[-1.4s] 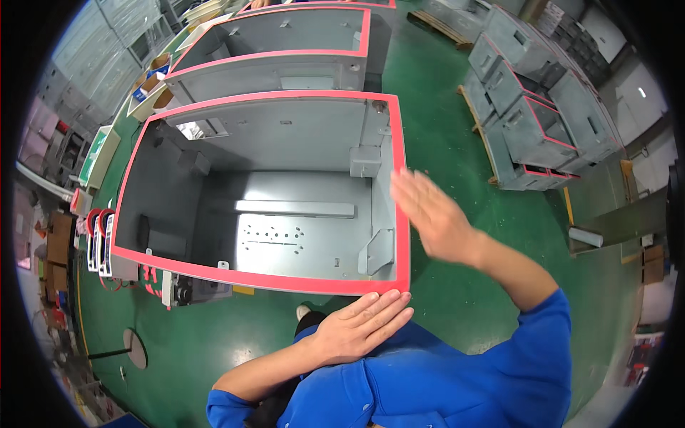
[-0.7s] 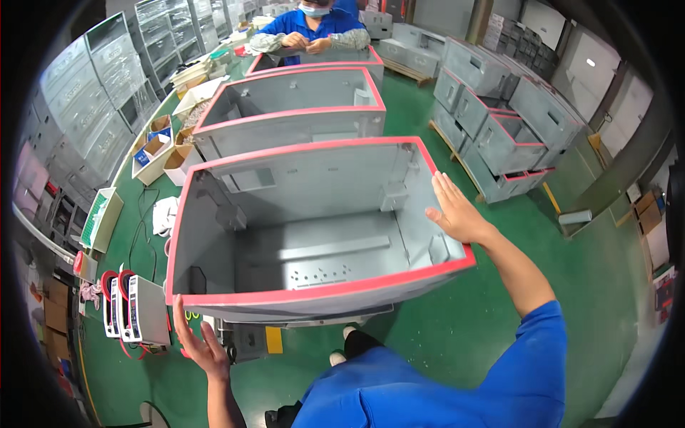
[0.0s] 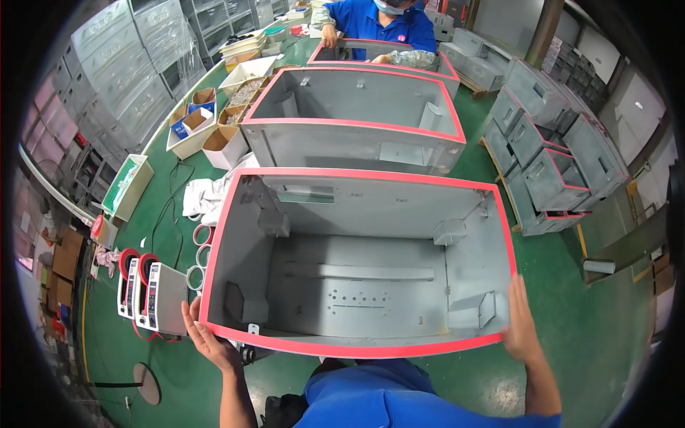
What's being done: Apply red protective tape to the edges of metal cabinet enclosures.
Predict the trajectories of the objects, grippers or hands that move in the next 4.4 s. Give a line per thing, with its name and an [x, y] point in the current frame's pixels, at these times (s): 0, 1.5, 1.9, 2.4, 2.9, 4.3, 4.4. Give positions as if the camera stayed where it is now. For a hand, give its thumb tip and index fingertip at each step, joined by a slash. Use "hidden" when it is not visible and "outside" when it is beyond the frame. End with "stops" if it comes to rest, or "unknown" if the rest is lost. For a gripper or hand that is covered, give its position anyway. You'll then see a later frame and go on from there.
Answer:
gray metal cabinet with red-taped rim: [359, 265] [354, 220] [357, 213] stops
left hand: [195, 323]/[184, 302] [204, 227]/[204, 210] [205, 230]/[209, 214] [199, 234]/[207, 216] [194, 235]/[199, 218] [185, 239]/[190, 230] [183, 246]/[187, 238]
right hand: [502, 325]/[515, 283] [520, 263]/[509, 243] [518, 268]/[505, 248] [514, 272]/[503, 252] [506, 276]/[497, 257] [505, 259]/[499, 240] [505, 264]/[498, 243]

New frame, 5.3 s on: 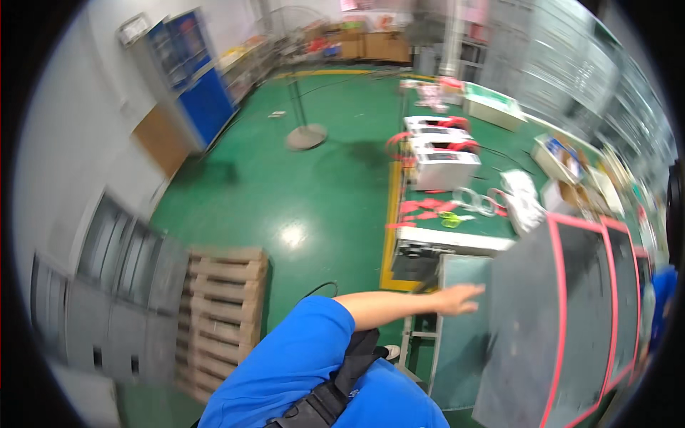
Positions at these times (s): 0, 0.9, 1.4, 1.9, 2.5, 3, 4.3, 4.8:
scraper blade with red-taped handle: [445, 207] [445, 207] [445, 207] [445, 207] [445, 207] [445, 207] [445, 207] [460, 212]
left hand: [471, 307]/[480, 285] [249, 383]/[249, 379] [258, 317]/[261, 313] [301, 230]/[304, 231] [329, 202]/[332, 205] [302, 244]/[306, 248] [439, 217]/[434, 207] [454, 219]/[452, 215]
right hand: outside [360, 286]/[361, 275] [418, 247]/[420, 238] [448, 280]/[452, 276] [341, 91]/[342, 87] [307, 103]/[313, 117] [570, 280]/[565, 294] [560, 303]/[556, 314]

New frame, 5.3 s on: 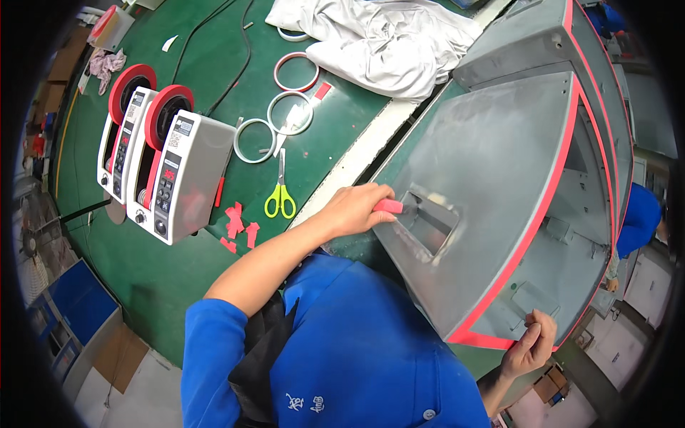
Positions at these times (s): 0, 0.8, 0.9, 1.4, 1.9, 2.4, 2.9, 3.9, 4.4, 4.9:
scraper blade with red-taped handle: [392, 207] [401, 185] [405, 186] [400, 182] [403, 186] [399, 191] [398, 188] [392, 194] [397, 201] [395, 201]
left hand: [390, 215]/[390, 199] [392, 184]/[389, 176] [396, 185]/[392, 176] [390, 179]/[392, 174] [396, 189]/[388, 182] [397, 194]/[393, 182] [391, 191]/[391, 179] [379, 186]/[374, 176] [396, 207]/[391, 195] [393, 206]/[387, 194]

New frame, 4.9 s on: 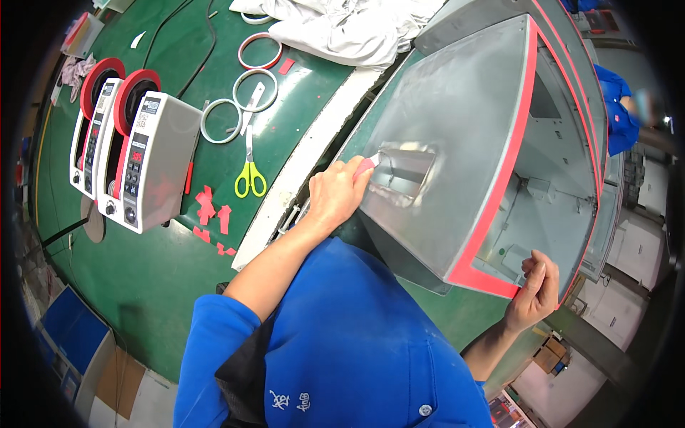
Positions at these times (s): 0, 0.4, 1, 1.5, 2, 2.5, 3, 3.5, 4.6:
gray metal cabinet with red-taped rim: [482, 166] [480, 167] [474, 166] [471, 168] [467, 167] [470, 171] [476, 174] [478, 176] [485, 167]
scraper blade with red-taped handle: [368, 164] [363, 165] [356, 158] [365, 144] [369, 151] [374, 154] [368, 178] [388, 155] [406, 203]
left hand: [367, 171]/[359, 161] [364, 173]/[360, 161] [351, 163]/[346, 151] [359, 149]/[353, 142] [363, 154]/[357, 146] [363, 159]/[361, 158] [366, 174]/[351, 180] [380, 160]/[373, 174] [409, 189]/[386, 212]

